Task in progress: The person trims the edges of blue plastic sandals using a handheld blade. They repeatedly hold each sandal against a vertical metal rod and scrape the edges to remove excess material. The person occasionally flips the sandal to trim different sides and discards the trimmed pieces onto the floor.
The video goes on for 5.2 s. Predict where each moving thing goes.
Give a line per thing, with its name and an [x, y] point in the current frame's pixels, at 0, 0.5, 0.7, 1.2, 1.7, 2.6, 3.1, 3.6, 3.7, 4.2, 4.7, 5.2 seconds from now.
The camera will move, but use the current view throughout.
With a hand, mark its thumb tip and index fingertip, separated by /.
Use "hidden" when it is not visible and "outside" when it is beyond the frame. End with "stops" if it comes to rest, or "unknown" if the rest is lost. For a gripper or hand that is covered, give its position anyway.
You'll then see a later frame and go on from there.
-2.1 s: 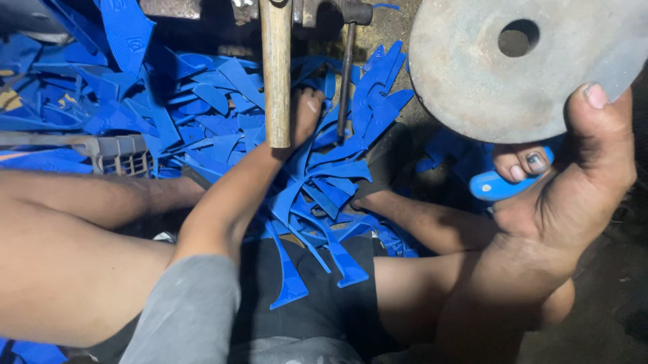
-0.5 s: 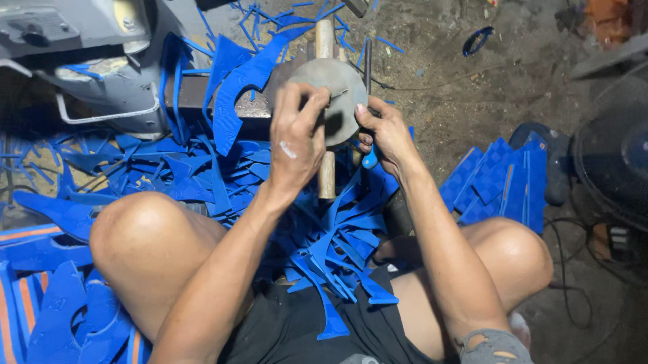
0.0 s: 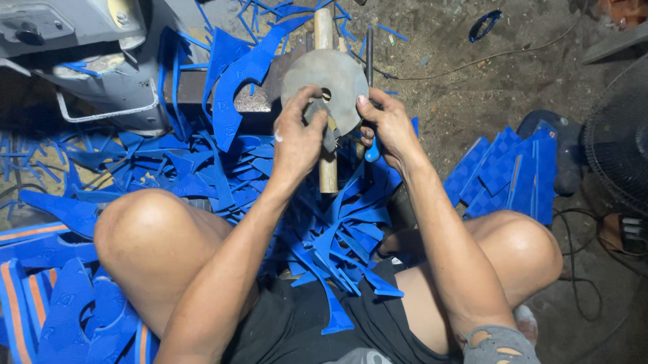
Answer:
small dark sandpaper piece: [323, 123] [323, 126] [327, 128] [341, 127] stops
left hand: [325, 109]/[320, 87] [316, 117]/[260, 90] [322, 124]/[297, 105] [330, 124]/[293, 101] [332, 126]/[288, 107] [332, 125]/[292, 109] [338, 138]/[268, 95] [332, 135]/[273, 94] [330, 138]/[275, 96] stops
right hand: [357, 97]/[349, 95] [357, 93]/[348, 91] [374, 84]/[379, 70] [345, 154]/[347, 135] [361, 166]/[346, 137] [364, 166]/[351, 137] [361, 159]/[350, 140] [358, 159]/[346, 144] [361, 161]/[345, 145] [361, 160]/[346, 147] [363, 165]/[348, 146] [366, 155]/[360, 142]

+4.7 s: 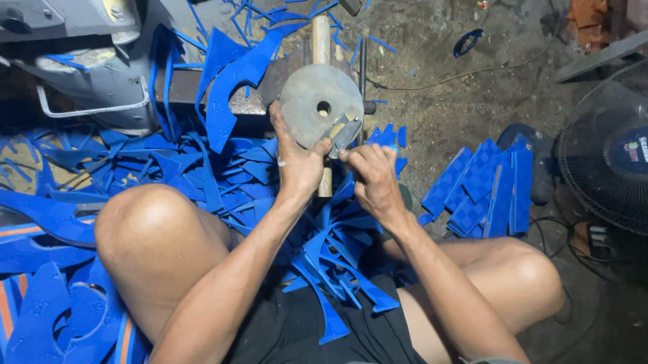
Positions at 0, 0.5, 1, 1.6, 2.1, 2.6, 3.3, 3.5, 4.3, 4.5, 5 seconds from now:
grey grinding disc: [322, 107] [321, 106] [322, 106] [323, 106] [324, 107] [323, 106] [323, 106] [323, 106] [322, 105] [322, 106] [272, 185]
blue-handled knife: [364, 153] [361, 159] [358, 177] [354, 181] [351, 185] [351, 185] [349, 184] [348, 182] [372, 153] [372, 158] [417, 115]
small dark sandpaper piece: [341, 131] [341, 132] [343, 132] [343, 131] [342, 131] [342, 130] [343, 129] [343, 130] [342, 128] [341, 128] [290, 193]
left hand: [329, 140]/[272, 99] [327, 140]/[274, 101] [329, 142]/[276, 104] [327, 141]/[274, 107] [328, 141]/[275, 106] [328, 141]/[275, 103] [329, 137]/[274, 98] [328, 140]/[276, 105] [327, 139]/[274, 103] [326, 137]/[274, 101] [284, 202]/[236, 183]
right hand: [360, 170]/[346, 150] [363, 160]/[357, 147] [357, 145]/[355, 145] [353, 149]/[354, 152] [353, 149]/[354, 153] [353, 148]/[355, 152] [351, 146]/[355, 150] [351, 145]/[354, 149] [361, 169]/[348, 149] [365, 173]/[351, 154] [410, 117]/[415, 106]

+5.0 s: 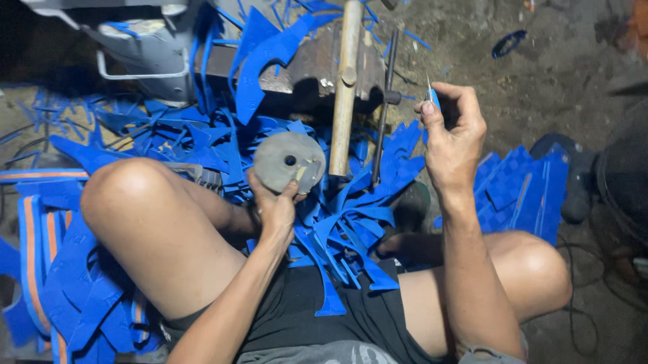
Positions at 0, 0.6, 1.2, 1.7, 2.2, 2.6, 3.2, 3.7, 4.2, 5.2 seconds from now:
blue-handled knife: [433, 101] [430, 109] [436, 96] [435, 95] [425, 101] [429, 95] [638, 196] outside [613, 195] [400, 104]
curved blue sandal piece with notch: [263, 57] [263, 57] [276, 65] [290, 96] [28, 204] [48, 150] [409, 149] [408, 162] [408, 162] hidden
checkered blue sandal piece with orange stripe: [469, 187] [469, 187] [469, 187] [469, 187] [469, 187] [469, 187] [469, 187] [477, 183] [463, 179] [349, 71]
left hand: [298, 180]/[255, 157] [258, 112]/[212, 97] [281, 86]/[284, 83] [292, 150]/[317, 162] [19, 257]/outside [20, 244]/outside [414, 167]/[396, 145] [466, 209]/[449, 186] [467, 185]/[457, 188] [347, 58]/[343, 57]
right hand: [426, 102]/[433, 92] [423, 110]/[427, 101] [427, 100]/[432, 94] [429, 100]/[435, 91] [420, 91]/[423, 85] [424, 92]/[425, 82] outside/[643, 182] outside [618, 181]/[605, 183] [377, 100]/[384, 92]

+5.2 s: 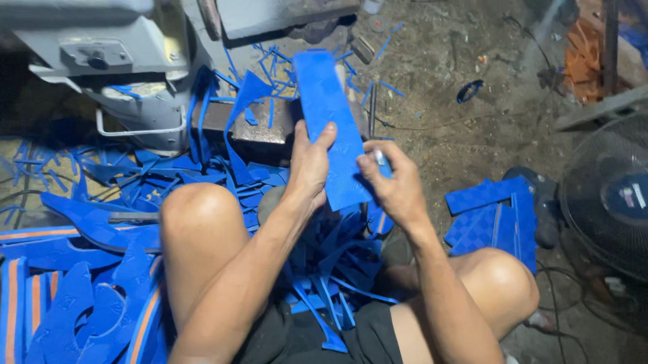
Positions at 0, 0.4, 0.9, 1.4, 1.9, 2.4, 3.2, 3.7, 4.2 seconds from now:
blue-handled knife: [381, 162] [364, 177] [374, 180] [370, 181] [382, 177] [379, 175] [386, 183] [382, 183] [376, 178]
checkered blue sandal piece with orange stripe: [332, 129] [307, 123] [308, 139] [305, 143] [313, 141] [316, 141] [334, 144] [337, 153] [340, 159]
left hand: [332, 123]/[327, 119] [292, 116]/[319, 121] [292, 123]/[320, 131] [289, 124]/[319, 132] [295, 127]/[321, 131] [299, 129]/[317, 131] [314, 141]/[333, 142] [315, 153]/[333, 157] [319, 163]/[333, 168]
right hand: [360, 160]/[365, 150] [353, 192]/[342, 172] [347, 185]/[344, 177] [347, 183]/[345, 177] [352, 177]/[353, 172] [345, 182]/[349, 177] [354, 197]/[357, 192] [350, 189]/[351, 182] [353, 179]/[354, 173]

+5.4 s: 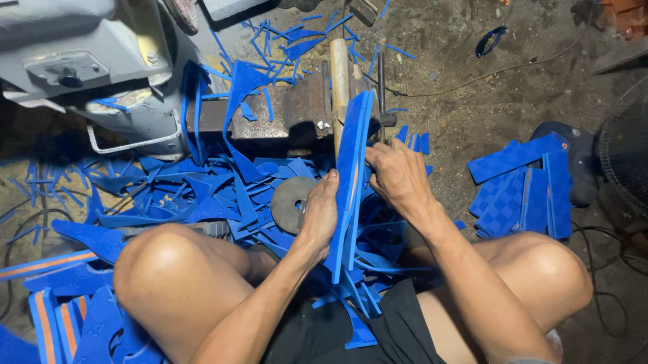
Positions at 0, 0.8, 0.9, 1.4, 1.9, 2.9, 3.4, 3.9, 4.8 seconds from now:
blue-handled knife: hidden hidden hidden [425, 113] [405, 172] [405, 188] [411, 182] [420, 177] [434, 168]
checkered blue sandal piece with orange stripe: [350, 184] [350, 188] [348, 186] [350, 186] [317, 105] [328, 133] [332, 137] [342, 129] [374, 166]
left hand: [333, 171]/[352, 175] [331, 175]/[345, 175] [330, 173]/[346, 179] [362, 186]/[382, 204] [307, 119]/[309, 103] [293, 119]/[317, 115] [303, 122]/[309, 125] [316, 128]/[339, 121] [352, 153]/[367, 146]
right hand: [378, 168]/[365, 160] [365, 125]/[370, 124] [368, 117]/[375, 119] [404, 118]/[392, 109] [374, 169]/[390, 156] [381, 192]/[374, 180] [377, 190]/[375, 182] [374, 209]/[365, 197] [385, 174]/[392, 168]

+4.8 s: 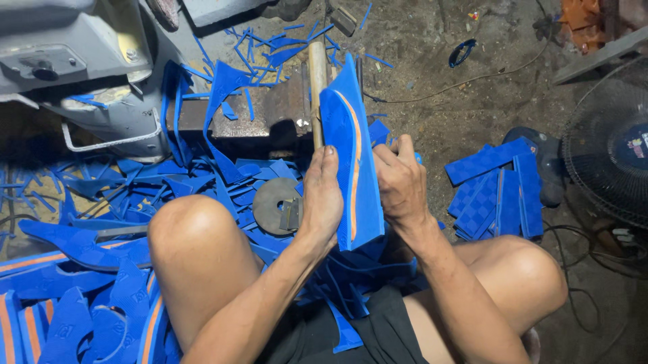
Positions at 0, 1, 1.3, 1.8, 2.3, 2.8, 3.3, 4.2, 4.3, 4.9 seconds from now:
blue-handled knife: [407, 162] hidden hidden hidden hidden [376, 113] [372, 148] [374, 165] [374, 168] [379, 156]
checkered blue sandal piece with orange stripe: [350, 162] [331, 176] [332, 181] [330, 182] [323, 172] [317, 147] [330, 154] [343, 160] [346, 165] [352, 173]
long blue offcut strip: hidden hidden hidden hidden [337, 179] [237, 161] stops
left hand: [329, 148]/[344, 143] [316, 160]/[334, 169] [312, 164]/[324, 168] [309, 165]/[321, 178] [306, 165]/[319, 177] [309, 150]/[317, 145] [310, 156]/[321, 142] [358, 178]/[341, 152] [362, 186]/[348, 159] [365, 196]/[354, 171]
right hand: [361, 168]/[367, 163] [354, 164]/[347, 154] [353, 163]/[349, 152] [336, 130]/[346, 131] [337, 127]/[344, 124] [359, 121]/[352, 119] [349, 143]/[353, 132] [372, 169]/[367, 148] [370, 168]/[369, 148] [379, 164]/[372, 150]

